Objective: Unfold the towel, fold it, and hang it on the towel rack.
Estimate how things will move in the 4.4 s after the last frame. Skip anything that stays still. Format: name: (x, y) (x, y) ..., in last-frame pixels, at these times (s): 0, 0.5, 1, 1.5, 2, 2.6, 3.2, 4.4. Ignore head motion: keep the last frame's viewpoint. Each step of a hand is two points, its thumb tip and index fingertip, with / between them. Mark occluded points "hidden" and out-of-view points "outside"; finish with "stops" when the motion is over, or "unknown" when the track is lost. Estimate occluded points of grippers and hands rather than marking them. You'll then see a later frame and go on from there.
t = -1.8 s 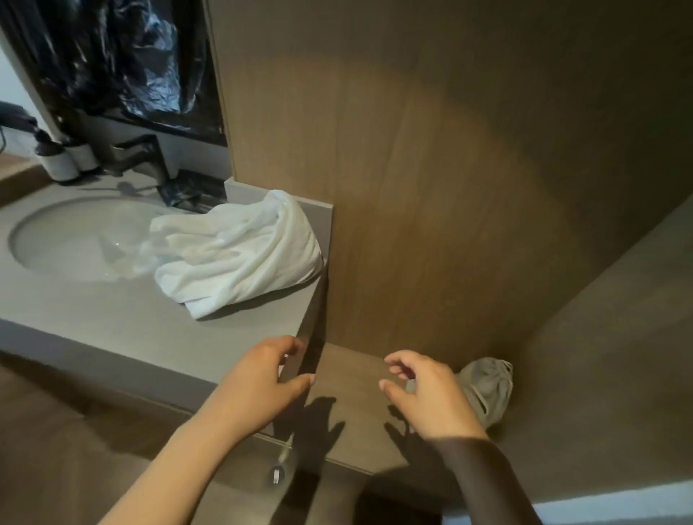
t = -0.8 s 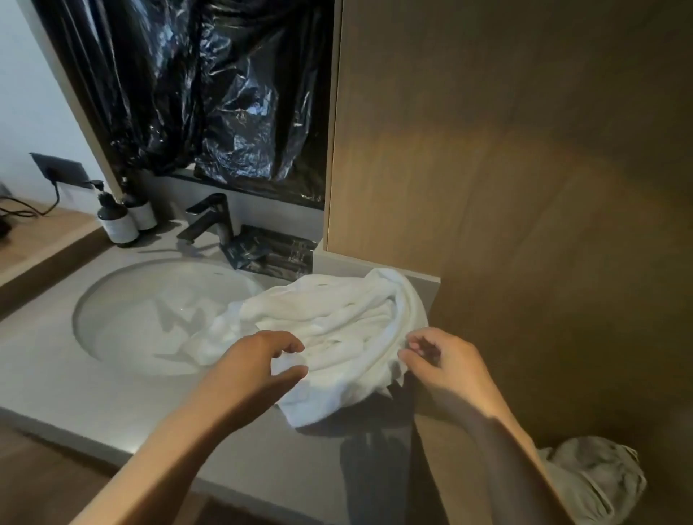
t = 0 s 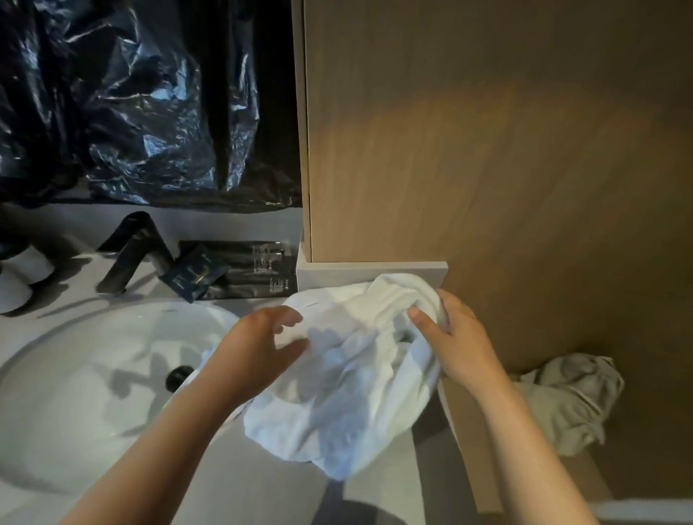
white towel: (346, 368) (335, 368) (333, 367) (332, 369) (324, 365) (335, 366) (347, 361) (346, 389)
left hand: (307, 338)/(303, 317) (291, 379)/(288, 350) (281, 379)/(256, 347) (259, 356)/(256, 357) (309, 368)/(284, 336) (310, 332)/(301, 353) (292, 309)/(281, 333) (286, 307)/(269, 291)
right hand: (413, 306)/(420, 289) (389, 345)/(396, 315) (369, 335)/(378, 329) (376, 308)/(378, 336) (381, 270)/(394, 307) (407, 272)/(406, 294) (453, 326)/(437, 347) (451, 287)/(442, 288)

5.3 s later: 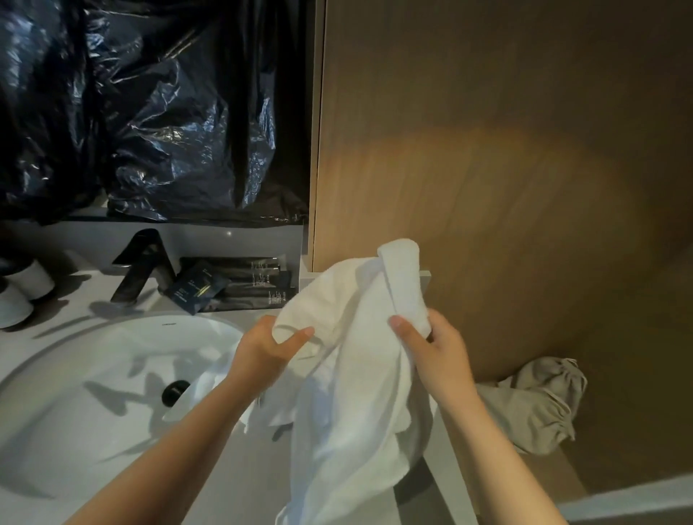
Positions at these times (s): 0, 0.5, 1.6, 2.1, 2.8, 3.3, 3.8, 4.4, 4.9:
white towel: (355, 379) (376, 348) (363, 372) (353, 369) (349, 369) (344, 367) (338, 357) (368, 191) (370, 184)
left hand: (307, 327)/(293, 334) (285, 291)/(282, 308) (299, 341)/(312, 338) (287, 383)/(281, 354) (287, 366)/(290, 365) (290, 308)/(293, 307) (275, 251)/(275, 258) (274, 15)/(277, 16) outside
right hand: (394, 317)/(393, 316) (441, 250)/(460, 231) (394, 339)/(387, 331) (380, 342)/(372, 336) (374, 353)/(365, 346) (328, 302)/(325, 280) (359, 286)/(359, 298) (458, 9)/(449, 35) (455, 108)/(448, 130)

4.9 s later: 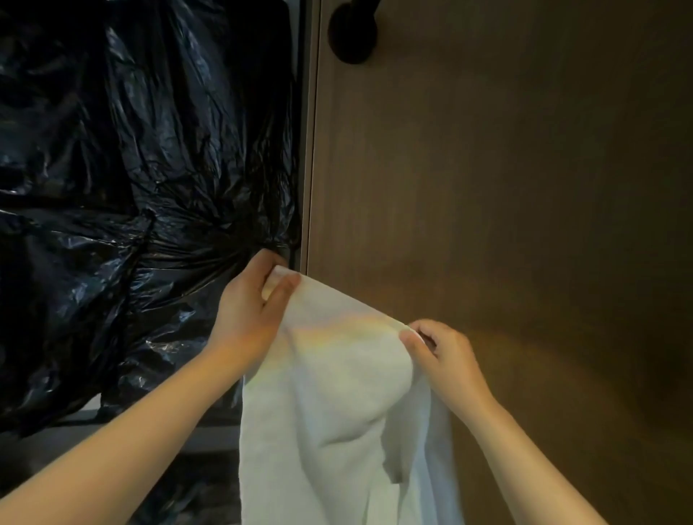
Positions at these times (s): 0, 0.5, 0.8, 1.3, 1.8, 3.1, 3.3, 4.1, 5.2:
white towel: (341, 406) (348, 384) (359, 370) (359, 377) (336, 383) (346, 398) (325, 401) (336, 410) (331, 419)
left hand: (291, 273)/(286, 277) (269, 261)/(264, 265) (297, 252)/(287, 253) (343, 282)/(349, 255) (315, 258)/(301, 281) (338, 288)/(340, 302) (320, 273)/(315, 287) (299, 296)/(288, 273) (292, 293)/(295, 304)
right hand: (404, 330)/(401, 346) (427, 275)/(431, 306) (381, 241)/(397, 267) (350, 246)/(348, 269) (374, 285)/(366, 291) (363, 282)/(368, 303) (376, 312)/(370, 324) (399, 298)/(386, 310) (412, 332)/(404, 346)

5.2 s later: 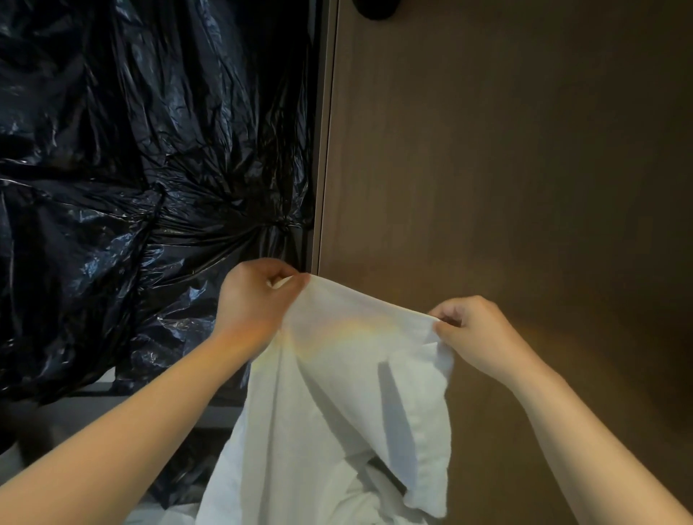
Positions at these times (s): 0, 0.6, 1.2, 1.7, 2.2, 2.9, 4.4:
white towel: (341, 406) (348, 399) (360, 415) (347, 459) (344, 463) (342, 466) (348, 379)
left hand: (304, 274)/(306, 285) (289, 275)/(293, 287) (347, 301)/(338, 289) (316, 368)/(316, 365) (332, 370)/(335, 363) (339, 383)/(342, 367) (242, 227)/(244, 217)
right hand: (429, 320)/(420, 334) (451, 322)/(447, 336) (417, 296)/(402, 301) (382, 387)/(369, 362) (357, 371)/(361, 388) (351, 370)/(353, 386) (483, 306)/(496, 333)

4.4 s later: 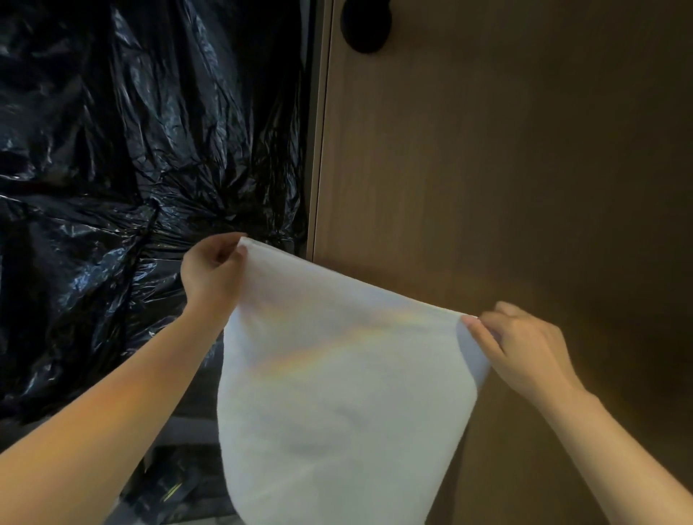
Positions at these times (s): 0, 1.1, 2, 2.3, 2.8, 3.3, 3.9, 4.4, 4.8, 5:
white towel: (341, 390) (351, 375) (336, 405) (342, 407) (367, 388) (398, 376) (409, 363) (413, 359) (414, 361) (404, 361)
left hand: (237, 244)/(239, 233) (253, 247)/(255, 235) (330, 313)/(324, 296) (340, 311)/(336, 296) (363, 315)/(365, 326) (346, 331)/(344, 345) (333, 325)/(318, 348) (322, 315)/(298, 346) (325, 325)/(298, 352) (310, 333)/(296, 351)
right hand: (467, 318)/(481, 343) (453, 287)/(462, 277) (366, 285)/(361, 306) (352, 278)/(344, 288) (403, 224)/(398, 244) (447, 194)/(438, 216) (478, 182)/(469, 203) (491, 174)/(480, 192) (499, 178)/(489, 195) (501, 184)/(490, 203)

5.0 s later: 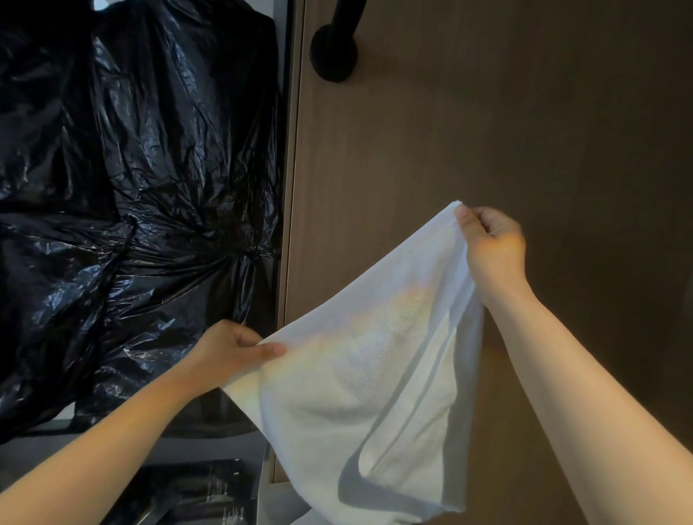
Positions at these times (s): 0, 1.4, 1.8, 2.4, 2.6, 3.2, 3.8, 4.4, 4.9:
white towel: (374, 373) (362, 383) (363, 373) (377, 364) (374, 368) (317, 406) (317, 430) (330, 437) (357, 411)
left hand: (284, 347)/(270, 365) (281, 365)/(245, 375) (268, 338)/(223, 348) (249, 279)/(220, 300) (250, 262)/(234, 261) (291, 272)/(282, 291) (322, 323)/(324, 325) (326, 337)/(332, 336) (339, 348)/(331, 368)
right hand: (461, 203)/(452, 220) (450, 218)/(444, 238) (461, 214)/(455, 235) (490, 213)/(478, 232) (493, 224)/(484, 249) (447, 301)/(457, 295) (366, 328)/(355, 342) (366, 312)/(357, 328) (410, 264)/(400, 282)

